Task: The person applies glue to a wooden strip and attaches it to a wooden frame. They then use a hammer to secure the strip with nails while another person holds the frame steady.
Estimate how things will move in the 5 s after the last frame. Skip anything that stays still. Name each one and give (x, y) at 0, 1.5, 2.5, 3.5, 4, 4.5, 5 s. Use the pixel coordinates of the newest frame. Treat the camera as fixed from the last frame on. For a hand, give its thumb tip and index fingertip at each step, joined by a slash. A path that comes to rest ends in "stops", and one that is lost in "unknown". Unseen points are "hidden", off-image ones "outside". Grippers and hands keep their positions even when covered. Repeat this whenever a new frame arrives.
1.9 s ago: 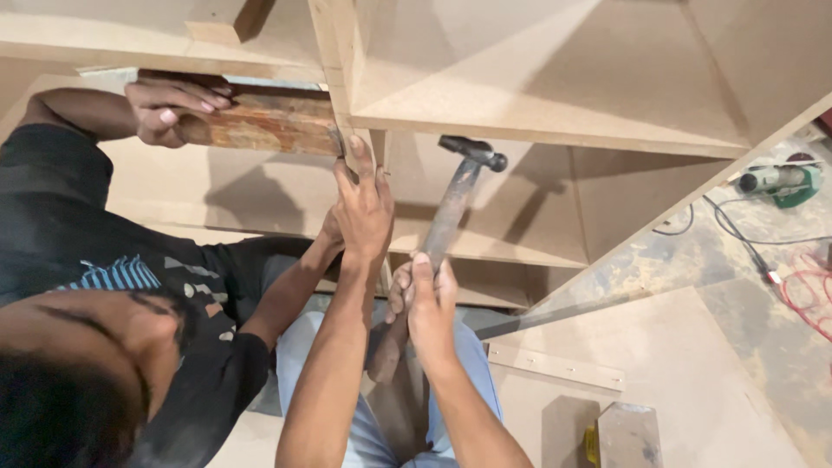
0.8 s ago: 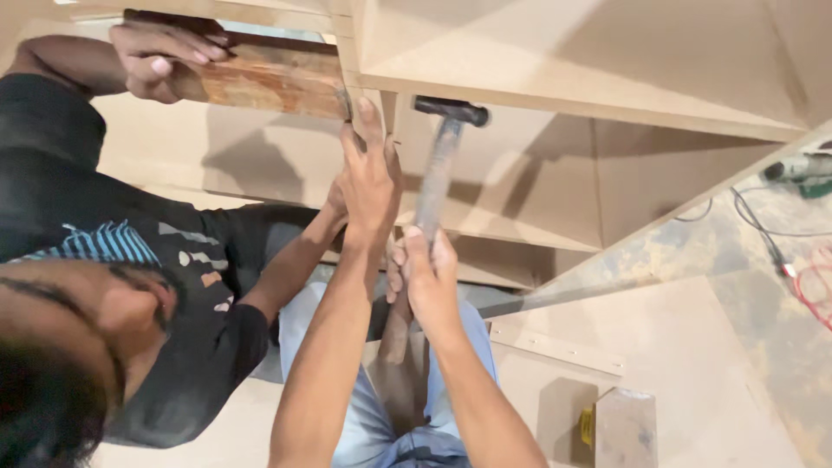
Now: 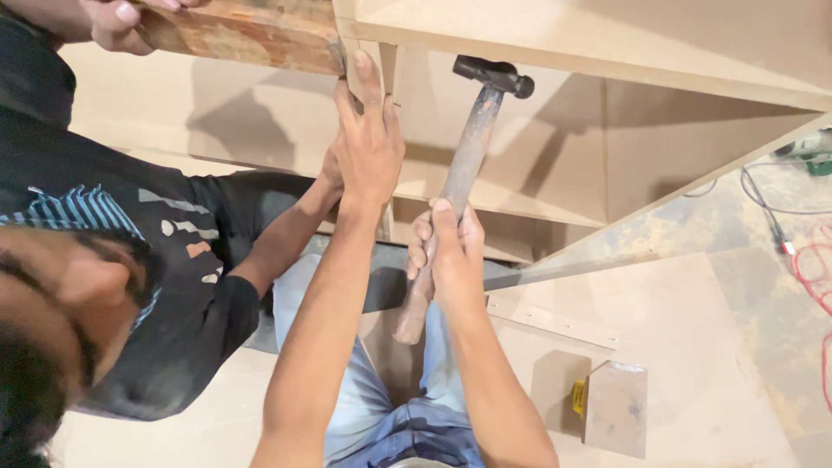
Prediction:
ball-peen hammer with wooden handle: (460, 178) (467, 118) (435, 166) (447, 199) (432, 188) (495, 213) (517, 201)
left hand: (392, 108)/(361, 61) (396, 123)/(372, 82) (393, 124)/(368, 73) (405, 119)/(385, 63) (406, 130)/(383, 76) (404, 134)/(380, 79) (402, 132)/(374, 78)
right hand: (440, 205)/(434, 215) (478, 112)/(456, 95) (441, 197)/(455, 156) (433, 215)/(426, 212) (421, 212)/(407, 217) (454, 220)/(437, 227) (491, 216)/(474, 219)

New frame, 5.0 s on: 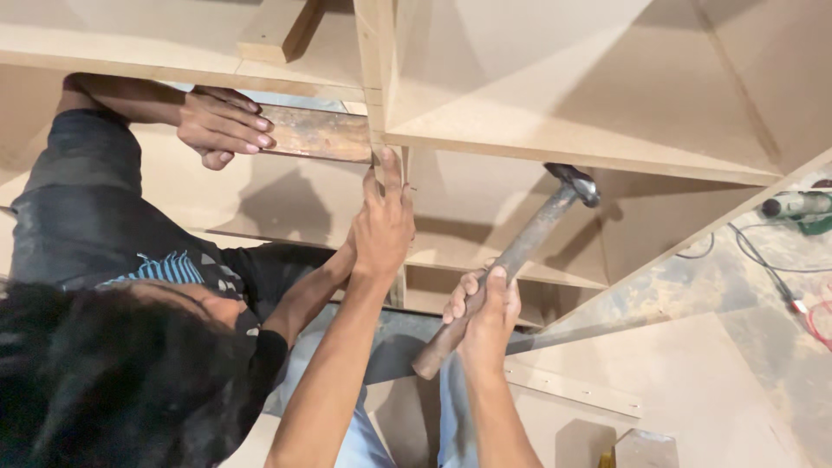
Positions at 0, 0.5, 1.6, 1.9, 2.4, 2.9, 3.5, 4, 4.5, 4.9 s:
ball-peen hammer with wooden handle: (515, 255) (465, 248) (442, 233) (433, 238) (499, 261) (418, 238) (413, 240) (458, 243) (485, 253) (438, 225)
left hand: (412, 194)/(387, 152) (414, 195)/(387, 150) (412, 194)/(385, 151) (410, 198)/(381, 152) (348, 251)/(324, 220) (311, 283)/(297, 256) (413, 345)/(402, 309) (426, 365)/(426, 333) (413, 356)/(415, 323) (362, 306)/(360, 279)
right hand: (491, 269)/(477, 271) (454, 267)/(440, 279) (442, 263)/(431, 274) (443, 270)/(436, 270) (446, 269)/(439, 269) (414, 270)/(408, 272) (419, 261)/(416, 257) (431, 256)/(423, 261) (447, 257)/(436, 258) (415, 252)/(413, 257)

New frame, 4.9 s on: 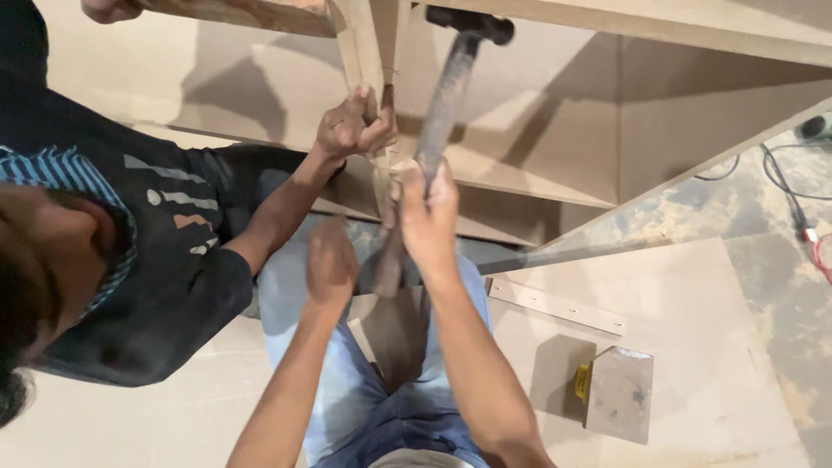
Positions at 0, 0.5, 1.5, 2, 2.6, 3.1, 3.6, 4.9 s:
ball-peen hammer with wooden handle: (435, 137) (456, 191) (460, 233) (463, 232) (444, 193) (437, 194) (434, 198) (436, 238)
left hand: (351, 228)/(349, 199) (392, 97)/(362, 34) (376, 181)/(364, 164) (382, 187)/(367, 179) (375, 173)/(376, 181) (376, 170)/(373, 183) (374, 172)/(374, 180) (368, 192)/(370, 171)
right hand: (408, 168)/(406, 173) (435, 211)/(434, 218) (464, 257)/(477, 242) (452, 247)/(451, 242) (439, 198)/(430, 196) (432, 200)/(423, 198) (431, 206)/(422, 203) (436, 235)/(426, 242)

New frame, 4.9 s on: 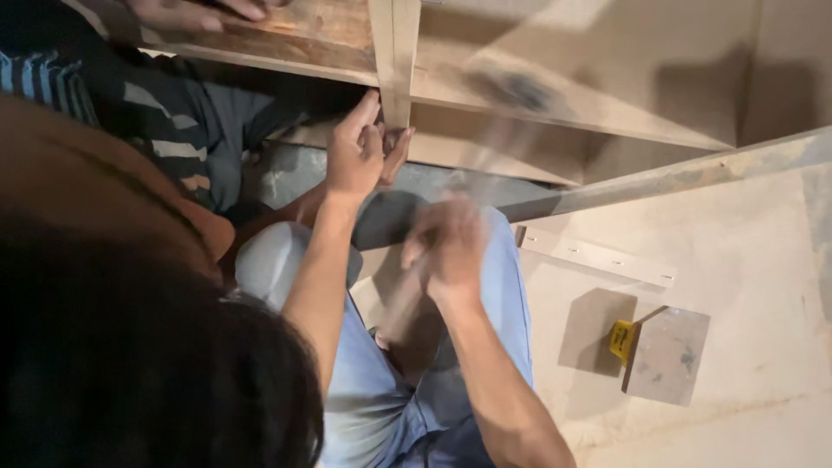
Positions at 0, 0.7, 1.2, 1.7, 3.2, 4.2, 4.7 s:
ball-peen hammer with wooden handle: (465, 192) (567, 172) (541, 158) (576, 70) (543, 182) (446, 178) (424, 155)
left hand: (371, 118)/(373, 87) (377, 95)/(379, 89) (374, 95)/(372, 97) (385, 89)/(386, 95) (363, 125)/(359, 100) (349, 233)/(369, 202) (338, 230)/(361, 198)
right hand: (467, 189)/(452, 196) (538, 186)/(517, 192) (510, 178)/(499, 193) (565, 61)/(554, 19) (532, 189)/(522, 177) (430, 170)/(425, 177) (408, 169)/(406, 167)

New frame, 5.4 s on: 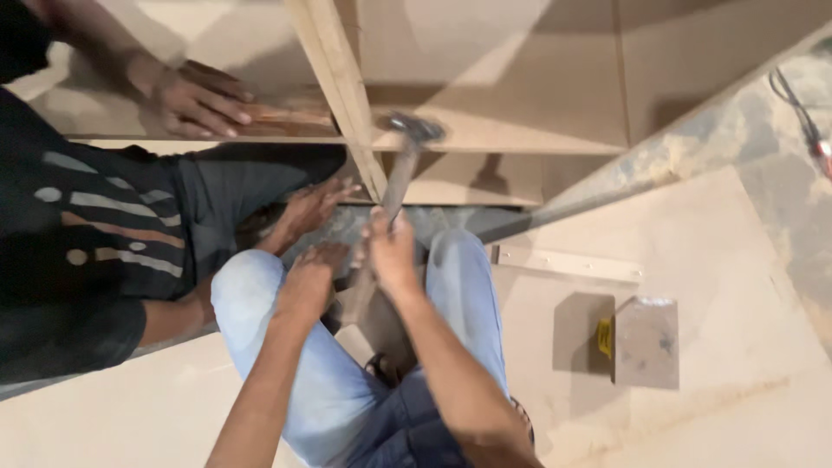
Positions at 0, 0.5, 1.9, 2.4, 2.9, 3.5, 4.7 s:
ball-peen hammer with wooden handle: (390, 205) (380, 211) (415, 207) (478, 112) (471, 64) (453, 75) (409, 204)
left hand: (325, 285)/(342, 255) (326, 283)/(343, 248) (363, 156)/(356, 175) (368, 155)/(358, 156) (365, 168)/(356, 157) (363, 168)/(353, 148) (356, 184)/(353, 184)
right hand: (380, 219)/(379, 223) (361, 216)/(360, 222) (404, 223)/(403, 223) (482, 129)/(471, 92) (487, 72)/(491, 54) (459, 88)/(462, 71) (396, 216)/(397, 225)

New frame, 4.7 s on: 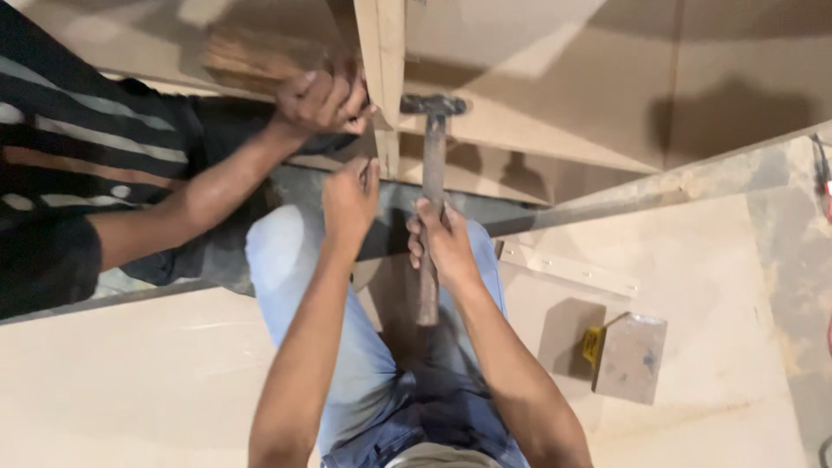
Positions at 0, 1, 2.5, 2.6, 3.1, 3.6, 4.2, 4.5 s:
ball-peen hammer with wooden handle: (433, 189) (429, 146) (428, 141) (470, 147) (499, 179) (440, 133) (471, 170) (543, 187)
left hand: (377, 158)/(373, 157) (387, 42)/(371, 43) (352, 205)/(349, 201) (361, 218)/(360, 197) (375, 263)/(384, 221) (373, 258)/(381, 225) stops
right hand: (418, 200)/(416, 209) (407, 162)/(397, 171) (421, 165)/(408, 172) (441, 168)/(429, 170) (464, 166)/(450, 174) (434, 163)/(425, 173) (453, 166)/(436, 176) (501, 170)/(478, 178)

